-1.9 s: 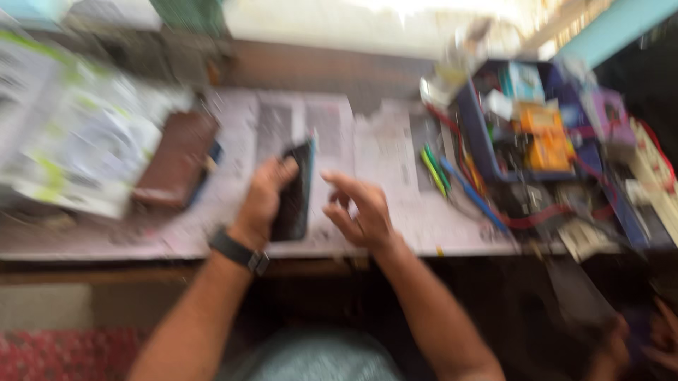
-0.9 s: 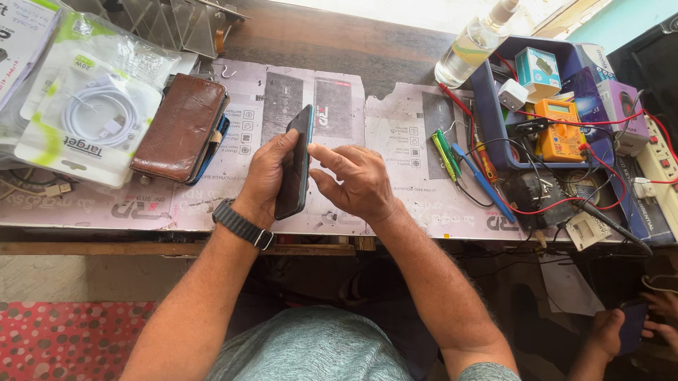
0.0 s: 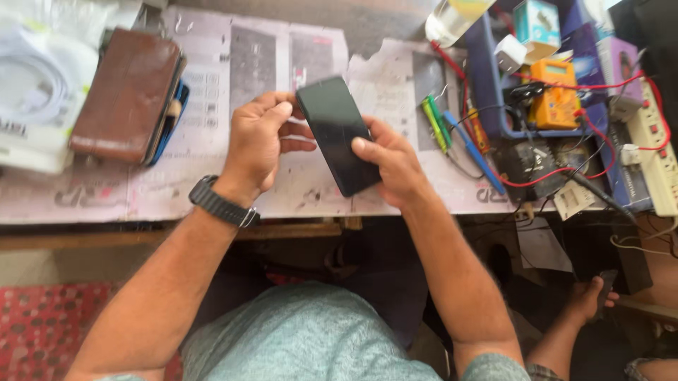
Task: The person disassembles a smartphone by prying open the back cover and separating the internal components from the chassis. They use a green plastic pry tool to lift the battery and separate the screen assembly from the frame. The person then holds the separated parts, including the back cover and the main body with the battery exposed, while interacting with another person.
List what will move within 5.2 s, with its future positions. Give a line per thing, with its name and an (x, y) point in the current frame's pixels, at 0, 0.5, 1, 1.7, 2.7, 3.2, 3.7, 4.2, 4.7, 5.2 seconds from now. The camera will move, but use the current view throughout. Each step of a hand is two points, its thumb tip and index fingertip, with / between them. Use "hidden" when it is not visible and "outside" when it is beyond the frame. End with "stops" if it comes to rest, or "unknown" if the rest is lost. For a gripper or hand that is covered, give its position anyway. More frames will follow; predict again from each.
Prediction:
dark blue smartphone: (339, 135) (341, 147) (338, 151) (342, 146) (352, 147) (369, 171) (366, 177) (362, 179) stops
left hand: (285, 104)/(304, 102) (304, 112)/(307, 106) (303, 115)/(307, 110) (313, 111)/(314, 119) (275, 127)/(273, 136) (342, 141)/(337, 122) (344, 159)/(335, 136) (346, 163)/(329, 135) stops
right hand: (358, 145)/(347, 123) (354, 154)/(348, 131) (350, 162)/(346, 135) (319, 184)/(376, 117) (352, 176)/(362, 124) (397, 194)/(339, 153) (376, 210)/(338, 146) (372, 209)/(339, 149) stops

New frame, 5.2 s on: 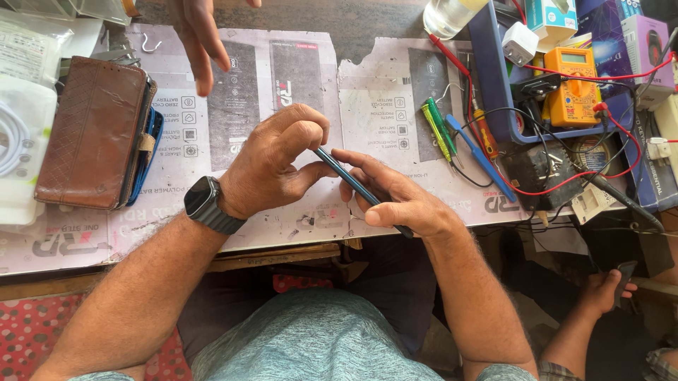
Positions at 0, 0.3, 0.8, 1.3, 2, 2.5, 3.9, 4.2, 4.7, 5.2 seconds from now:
dark blue smartphone: (358, 188) (363, 183) (361, 187) (356, 190) (356, 189) (357, 187) (362, 200) (366, 192) (344, 153) (350, 150)
left hand: (338, 167)/(320, 145) (342, 164)/(314, 137) (339, 168)/(320, 144) (339, 172)/(315, 146) (337, 173)/(314, 147) (342, 174)/(321, 146) (369, 205)/(359, 192) (394, 236)/(386, 213) (392, 229)/(390, 231) (403, 232)/(398, 214)
right hand: (371, 220)/(337, 153) (375, 213)/(333, 152) (371, 219)/(332, 153) (368, 222)/(333, 156) (369, 221)/(333, 159) (367, 216)/(334, 157) (382, 169)/(342, 155) (394, 167)/(348, 165) (392, 155)/(353, 148) (384, 154)/(349, 157)

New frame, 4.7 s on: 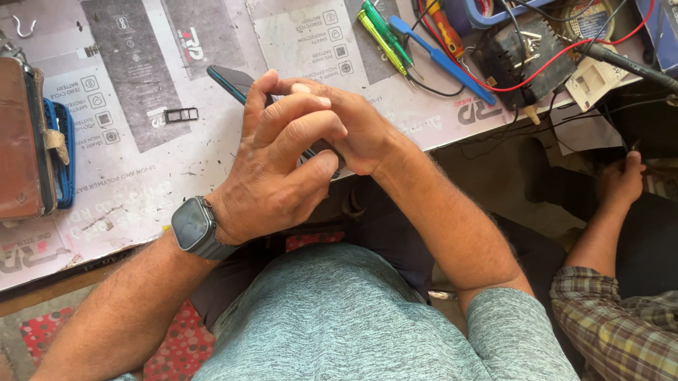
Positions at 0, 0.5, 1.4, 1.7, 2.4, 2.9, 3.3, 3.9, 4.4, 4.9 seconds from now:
dark blue smartphone: (249, 95) (242, 88) (303, 123) (299, 118) (304, 115) (301, 117) (296, 117) (297, 109) (287, 97) (263, 102)
left hand: (327, 168)/(319, 171) (325, 168)/(305, 149) (264, 130)/(229, 99) (268, 124)/(230, 93) (285, 121)/(228, 98) (291, 122)/(229, 101) (284, 117)/(242, 102) (301, 130)/(269, 101) (276, 101)/(245, 98) (251, 114)/(191, 81)
right hand: (312, 84)/(272, 88) (296, 85)/(261, 98) (286, 156)/(263, 93) (292, 165)/(260, 86) (306, 162)/(271, 83) (303, 162)/(270, 98) (299, 164)/(267, 95) (278, 144)/(262, 104) (264, 131)/(247, 92) (263, 140)/(251, 93)

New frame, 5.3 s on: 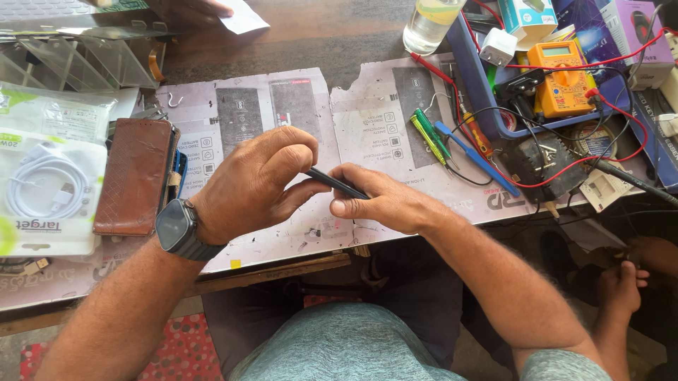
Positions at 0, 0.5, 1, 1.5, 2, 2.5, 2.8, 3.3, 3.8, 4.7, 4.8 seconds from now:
dark blue smartphone: (337, 184) (345, 178) (348, 179) (351, 181) (354, 180) (365, 188) (387, 195) (383, 189) (385, 200) (335, 162) (334, 160)
left hand: (330, 191)/(308, 166) (339, 178)/(314, 160) (341, 184)/(320, 166) (350, 186)/(332, 164) (352, 186)/(336, 163) (366, 193)/(358, 175) (368, 187)/(366, 175) (367, 188)/(369, 171) (403, 225)/(391, 192) (408, 215)/(407, 203) (407, 215)/(406, 202)
right hand: (331, 206)/(329, 186) (357, 210)/(358, 207) (364, 201)/(356, 184) (363, 202)/(356, 186) (364, 201)/(358, 183) (371, 199)/(362, 179) (372, 182)/(358, 182) (373, 167)/(370, 190) (369, 162)/(350, 176) (367, 182)/(353, 184) (368, 188)/(353, 187)

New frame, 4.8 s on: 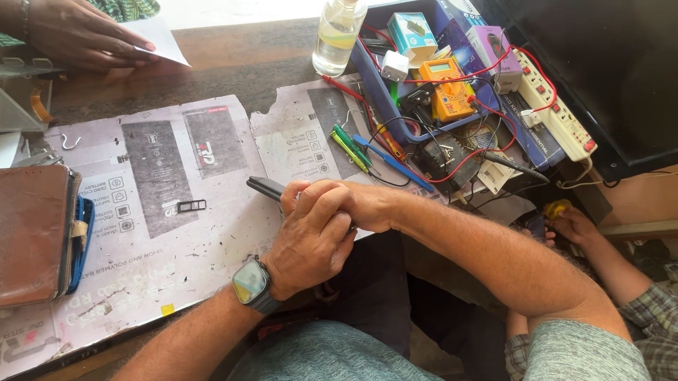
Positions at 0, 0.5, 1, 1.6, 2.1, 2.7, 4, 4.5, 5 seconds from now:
dark blue smartphone: (273, 192) (280, 191) (282, 186) (289, 174) (290, 174) (276, 191) (285, 206) (288, 204) (281, 211)
left hand: (352, 231)/(349, 219) (346, 242)/(348, 234) (340, 251)/(341, 241) (346, 247)/(335, 243) (352, 246)/(338, 245) (277, 208)/(258, 147) (276, 239)/(314, 244) (285, 252)/(277, 182) (288, 222)/(256, 154)
right hand: (311, 213)/(296, 215) (320, 221)/(295, 203) (311, 226)/(293, 189) (310, 224)/(299, 209) (307, 217)/(294, 201) (298, 223)/(284, 164) (309, 228)/(286, 185) (304, 236)/(284, 172) (301, 250)/(272, 174)

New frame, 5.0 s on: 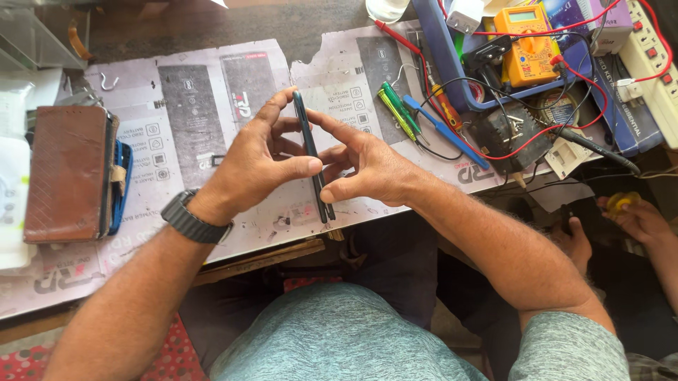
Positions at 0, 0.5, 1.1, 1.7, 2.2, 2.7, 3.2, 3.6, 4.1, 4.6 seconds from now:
dark blue smartphone: (312, 155) (309, 173) (312, 183) (317, 184) (314, 183) (319, 180) (314, 175) (312, 175) (309, 173) (311, 163)
left hand: (318, 168)/(293, 88) (292, 155)/(295, 115) (304, 170)/(299, 163) (305, 169)/(303, 165) (299, 170)/(294, 164) (299, 164)/(290, 142) (298, 160)/(290, 147) (287, 161)/(282, 151) (285, 158)/(268, 119) (309, 173)/(281, 112)
right hand: (329, 198)/(308, 113) (328, 204)/(303, 130) (337, 209)/(302, 153) (340, 208)/(305, 156) (340, 204)/(305, 158) (342, 200)/(307, 152) (343, 200)/(309, 150) (348, 197)/(311, 149) (343, 199)/(308, 148) (333, 196)/(311, 146)

